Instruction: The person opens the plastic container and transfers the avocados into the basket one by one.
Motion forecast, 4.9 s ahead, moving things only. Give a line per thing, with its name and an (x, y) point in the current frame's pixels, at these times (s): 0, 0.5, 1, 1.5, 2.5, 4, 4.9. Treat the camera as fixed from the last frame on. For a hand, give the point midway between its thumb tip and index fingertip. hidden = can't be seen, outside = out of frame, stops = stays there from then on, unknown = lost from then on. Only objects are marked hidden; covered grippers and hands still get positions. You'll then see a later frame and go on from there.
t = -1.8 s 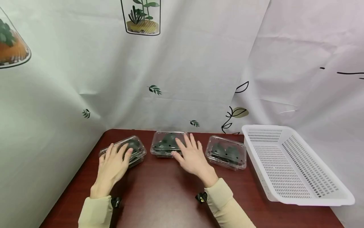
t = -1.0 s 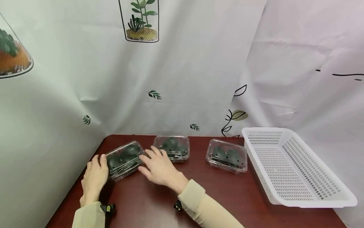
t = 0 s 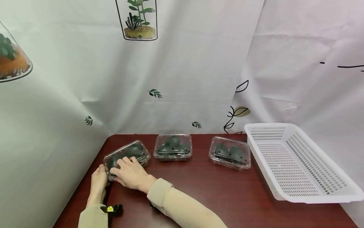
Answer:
left hand: (99, 170) (104, 169) (104, 170) (106, 171) stops
right hand: (108, 178) (108, 177) (105, 177) (108, 177) (123, 173) (133, 149) (124, 128)

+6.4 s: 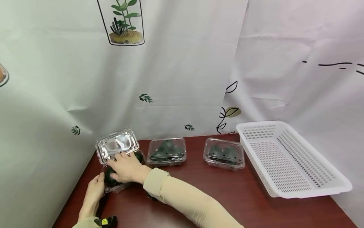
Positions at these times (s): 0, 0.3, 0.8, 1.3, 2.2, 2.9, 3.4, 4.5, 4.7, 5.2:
dark green avocado: (110, 176) (110, 176) (109, 176) (109, 176) (117, 161) (179, 127) (221, 118) (255, 140) (255, 142) (254, 144)
right hand: (104, 173) (105, 180) (103, 181) (103, 180) (109, 164) (173, 132) (216, 119) (253, 142) (253, 144) (254, 146)

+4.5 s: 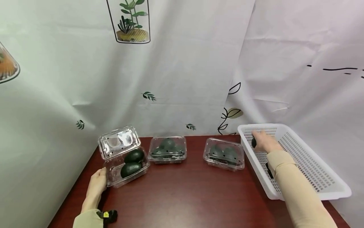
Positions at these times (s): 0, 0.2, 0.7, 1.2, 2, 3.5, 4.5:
right hand: (253, 144) (253, 145) (254, 148) (253, 143) (237, 123) (131, 152) (123, 164)

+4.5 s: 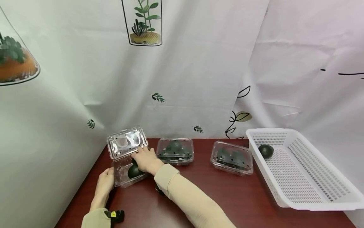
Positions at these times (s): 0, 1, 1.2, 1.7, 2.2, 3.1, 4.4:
dark green avocado: (139, 158) (139, 158) (137, 154) (150, 145) (189, 132) (257, 124) (284, 152)
right hand: (131, 164) (131, 161) (130, 158) (144, 149) (182, 136) (255, 126) (284, 154)

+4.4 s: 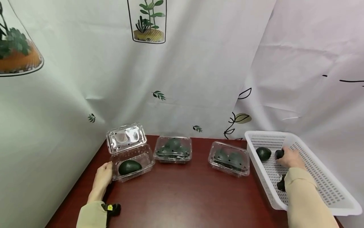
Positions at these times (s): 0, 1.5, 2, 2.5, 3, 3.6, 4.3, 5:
right hand: (281, 157) (262, 130) (222, 129) (191, 136) (160, 148) (130, 158) (118, 167) (116, 168)

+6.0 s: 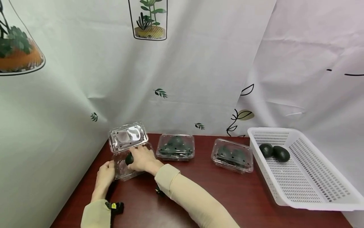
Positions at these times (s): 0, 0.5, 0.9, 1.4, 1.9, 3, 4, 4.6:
dark green avocado: (133, 158) (145, 151) (166, 140) (202, 128) (245, 127) (272, 154) (275, 162) (278, 163)
right hand: (124, 160) (137, 153) (159, 141) (197, 129) (241, 128) (267, 155) stops

